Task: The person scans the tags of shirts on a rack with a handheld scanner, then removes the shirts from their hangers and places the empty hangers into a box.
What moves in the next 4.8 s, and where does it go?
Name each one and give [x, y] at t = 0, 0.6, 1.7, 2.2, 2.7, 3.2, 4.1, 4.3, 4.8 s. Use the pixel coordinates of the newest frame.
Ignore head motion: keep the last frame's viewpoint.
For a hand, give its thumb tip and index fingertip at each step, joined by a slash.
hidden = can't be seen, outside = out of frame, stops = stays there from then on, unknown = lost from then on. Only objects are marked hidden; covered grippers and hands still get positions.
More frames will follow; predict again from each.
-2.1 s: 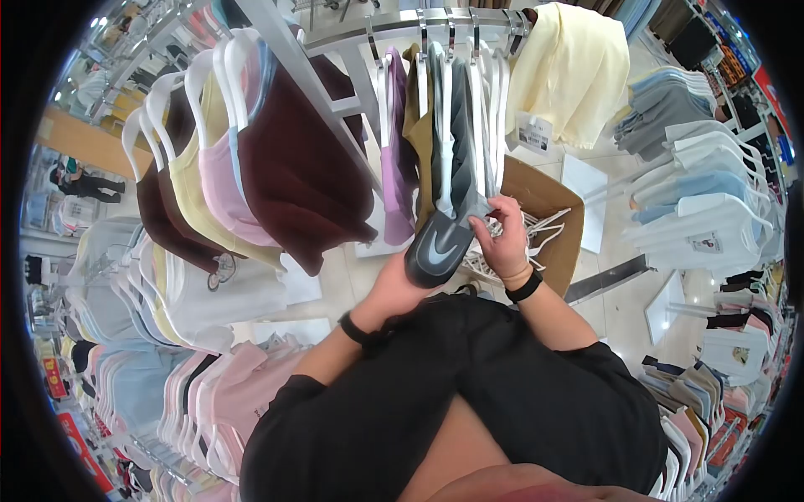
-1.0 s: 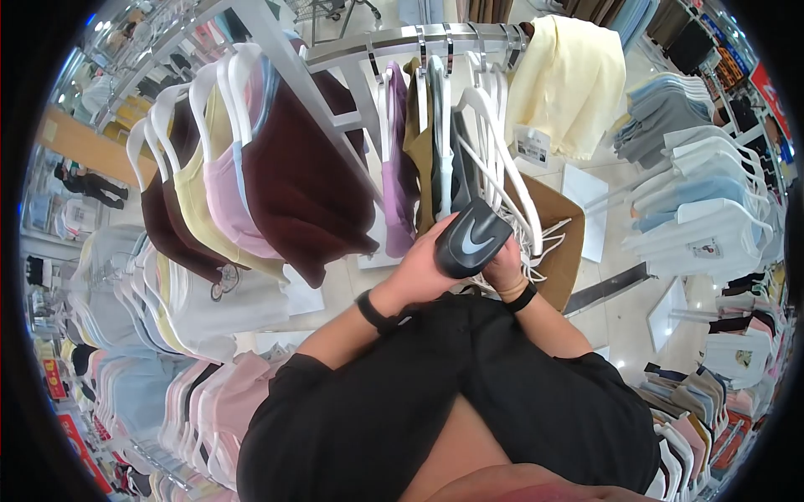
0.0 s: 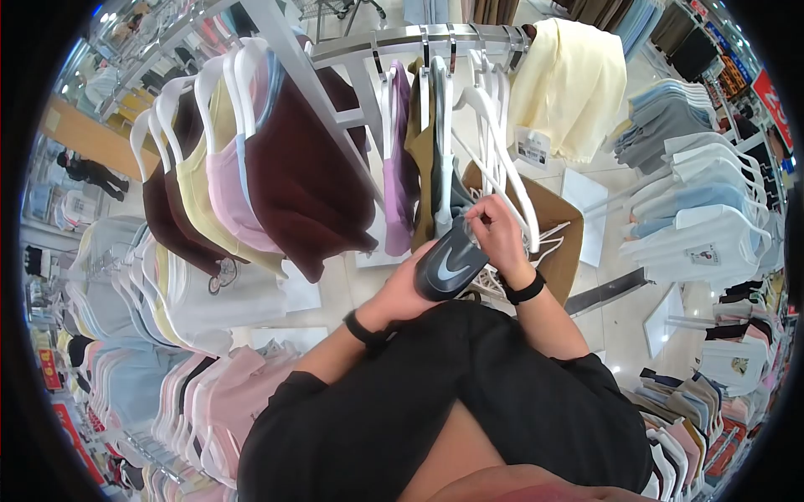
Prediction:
black handheld scanner: [451, 262] [466, 293] [462, 299] [444, 284] [430, 285] [427, 278] [393, 285] [362, 290] [277, 294]
gray shirt: [461, 201] [466, 232] [497, 257] [623, 172] [576, 104] [563, 116] [572, 104] stops
left hand: [454, 297]/[450, 242] [465, 319]/[482, 255] [464, 324]/[483, 265] [452, 319]/[454, 272] [444, 314]/[439, 286] [440, 311]/[434, 278] [407, 314]/[400, 283] [378, 320]/[368, 286] [297, 315]/[256, 255]
right hand: [472, 220]/[471, 215] [481, 277]/[480, 273] [508, 300]/[510, 280] [608, 204]/[632, 176] [606, 14]/outside [577, 44]/[587, 17] [412, 253]/[399, 225] [367, 249]/[352, 221] [252, 199]/[268, 124]

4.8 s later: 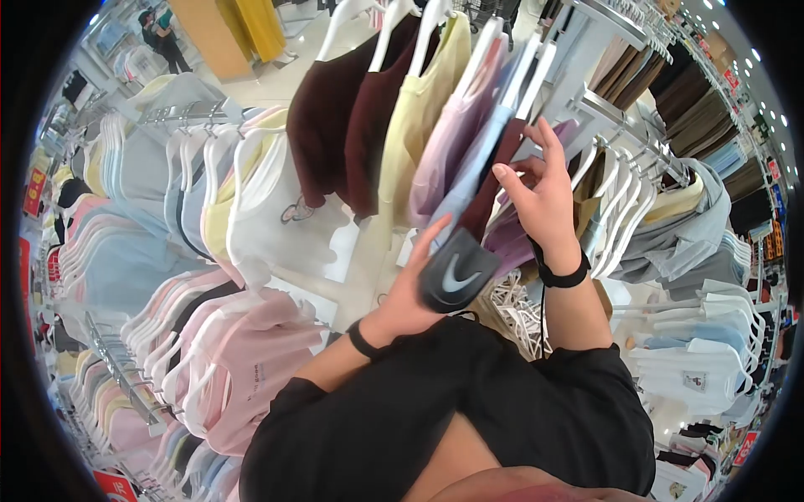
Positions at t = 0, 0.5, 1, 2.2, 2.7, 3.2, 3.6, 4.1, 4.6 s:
black handheld scanner: [457, 271] [476, 242] [471, 268] [491, 333] [497, 341] [493, 325] [454, 309] [420, 278] [422, 263]
maroon shirt: [494, 182] [507, 158] [504, 180] [490, 275] [502, 292] [567, 290] [645, 212] [576, 185] [601, 156]
left hand: [466, 300]/[454, 221] [476, 272]/[479, 226] [480, 292]/[466, 237] [494, 353]/[500, 281] [501, 372]/[524, 316] [505, 351]/[522, 283] [459, 341]/[472, 277] [427, 311]/[434, 251] [432, 296]/[440, 243]
right hand: [495, 171]/[541, 121] [497, 161]/[535, 113] [499, 195]/[529, 162] [518, 300]/[541, 288] [519, 344]/[516, 334] [555, 323]/[569, 299] [712, 195]/[717, 175] [627, 96]/[634, 92] [474, 155]/[533, 93]

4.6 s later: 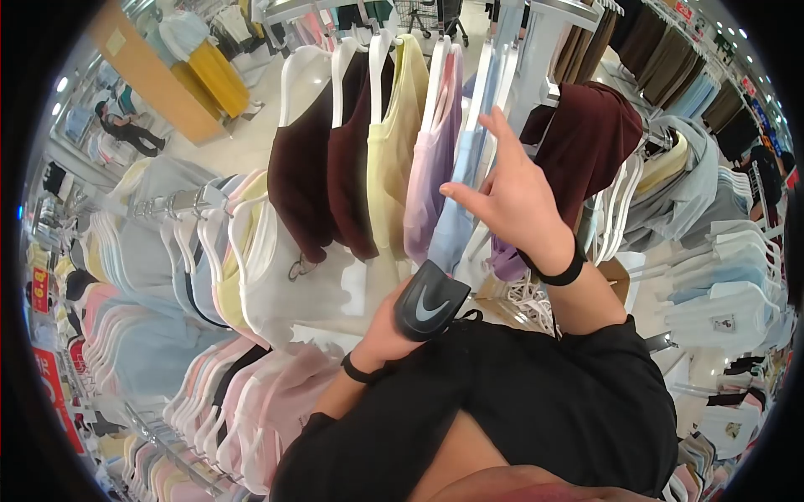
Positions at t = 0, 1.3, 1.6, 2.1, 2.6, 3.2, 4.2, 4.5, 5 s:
black handheld scanner: [430, 301] [437, 301] [437, 298] [438, 295] [440, 294] [443, 297] [496, 215] [496, 230] [446, 312]
light blue shirt: [462, 188] [474, 195] [474, 193] [474, 193] [477, 189] [474, 190] [476, 144] [474, 151] [463, 168]
white plastic hanger: [485, 82] [485, 82] [492, 127] [495, 132] [499, 133] [498, 134] [497, 106] [498, 105] [484, 153]
left hand: [447, 328]/[443, 278] [448, 329]/[439, 285] [452, 326]/[442, 288] [453, 325]/[444, 284] [453, 322]/[446, 286] [455, 326]/[450, 290] [503, 268]/[489, 189] [497, 289]/[491, 200] [462, 324]/[475, 254]
right hand: [453, 191]/[496, 112] [463, 231]/[485, 202] [469, 228]/[485, 214] [473, 236]/[487, 225] [479, 240]/[499, 231] [477, 245]/[501, 241] [484, 242]/[492, 225] [489, 235]/[491, 221] [473, 235]/[474, 214]

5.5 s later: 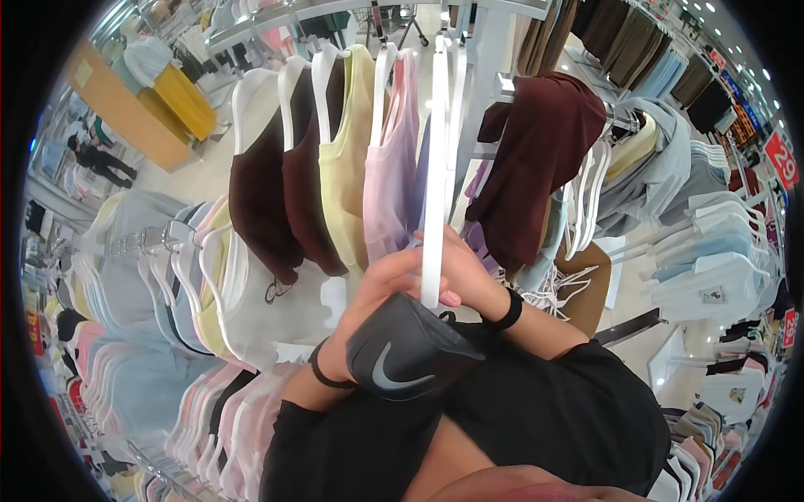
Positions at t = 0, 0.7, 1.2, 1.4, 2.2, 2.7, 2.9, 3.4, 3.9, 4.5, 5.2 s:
black handheld scanner: [408, 351] [393, 351] [392, 351] [392, 349] [401, 311] [450, 337] [439, 323] [441, 334] [422, 323] [395, 322] [384, 315]
light blue shirt: [421, 188] [439, 141] [432, 194] [430, 199] [432, 258] [462, 278] [461, 278] [465, 294] [493, 256] [601, 148] [548, 145]
white plastic hanger: [436, 176] [426, 177] [424, 179] [425, 176] [426, 155] [425, 129] stops
left hand: [421, 316]/[416, 240] [415, 328]/[410, 253] [419, 328]/[405, 251] [421, 325]/[407, 252] [424, 323]/[408, 249] [451, 355]/[473, 316] [443, 346]/[459, 297] [451, 353]/[472, 309] [433, 344]/[454, 287] [415, 354]/[412, 281] [404, 344]/[396, 295]
right hand: [416, 265]/[418, 235] [424, 182]/[432, 165] [426, 165]/[437, 153] [425, 161]/[437, 138] [436, 258]/[438, 251] [487, 307]/[478, 294] [502, 282]/[494, 268] [481, 333]/[467, 312] [541, 311]/[528, 285] [669, 73]/[667, 50] [428, 262]/[416, 207]

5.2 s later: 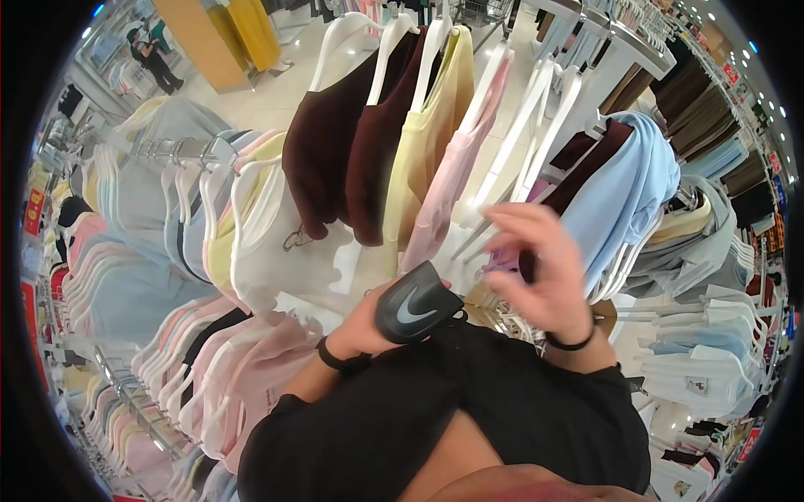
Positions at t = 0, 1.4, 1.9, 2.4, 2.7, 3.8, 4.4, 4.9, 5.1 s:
black handheld scanner: [416, 304] [391, 295] [400, 293] [417, 314] [417, 318] [412, 327] [406, 316] [402, 307] [394, 311]
pink shirt: [450, 182] [454, 193] [443, 252] [446, 285] [447, 292] [684, 224] [613, 208] [613, 215] [613, 215]
white plastic hanger: [484, 90] [459, 135] [470, 98] stops
left hand: [426, 339]/[434, 288] [397, 326]/[407, 285] [412, 326]/[411, 249] [415, 347]/[440, 290] [423, 352]/[453, 300] [423, 365]/[450, 301] [413, 352]/[426, 308] [412, 344]/[414, 304] [404, 348]/[405, 308]
right hand: [490, 269]/[501, 213] [434, 228]/[452, 222] [444, 252]/[457, 251] [473, 305]/[482, 295] [470, 355]/[464, 334] [766, 217]/[767, 180] [665, 160]/[679, 142] [409, 223]/[446, 132] [388, 158]/[435, 108]

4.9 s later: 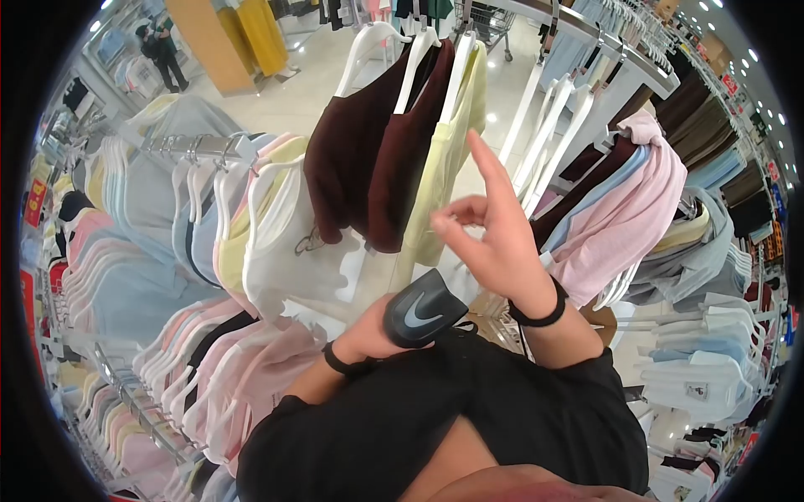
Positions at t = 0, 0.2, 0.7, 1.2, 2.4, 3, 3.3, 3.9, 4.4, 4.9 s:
black handheld scanner: [422, 310] [414, 314] [402, 310] [391, 283] [409, 325] [427, 352] [437, 366] [410, 376] [401, 347] [414, 368]
pale yellow shirt: [443, 163] [443, 163] [436, 174] [449, 185] [457, 301] [463, 339] [472, 346] [473, 323] [474, 318] [471, 316]
white plastic hanger: [459, 78] [459, 78] [455, 96] [459, 123] hidden [492, 331] [494, 326] [513, 318] [490, 345] [495, 363]
left hand: [431, 346]/[434, 307] [424, 350]/[425, 312] [413, 345]/[414, 308] [419, 313]/[410, 253] [403, 357]/[420, 323] [424, 384]/[437, 341] [436, 399]/[442, 353] [429, 401]/[415, 365] [412, 376]/[406, 336] [412, 396]/[433, 353]
right hand: [439, 227]/[475, 143] [418, 165]/[460, 119] [417, 184]/[446, 164] [426, 221]/[448, 221] [439, 336]/[462, 329] [503, 338]/[504, 333] [502, 307]/[490, 310] [538, 292]/[517, 294] [538, 299]/[515, 305] [578, 336]/[535, 333]

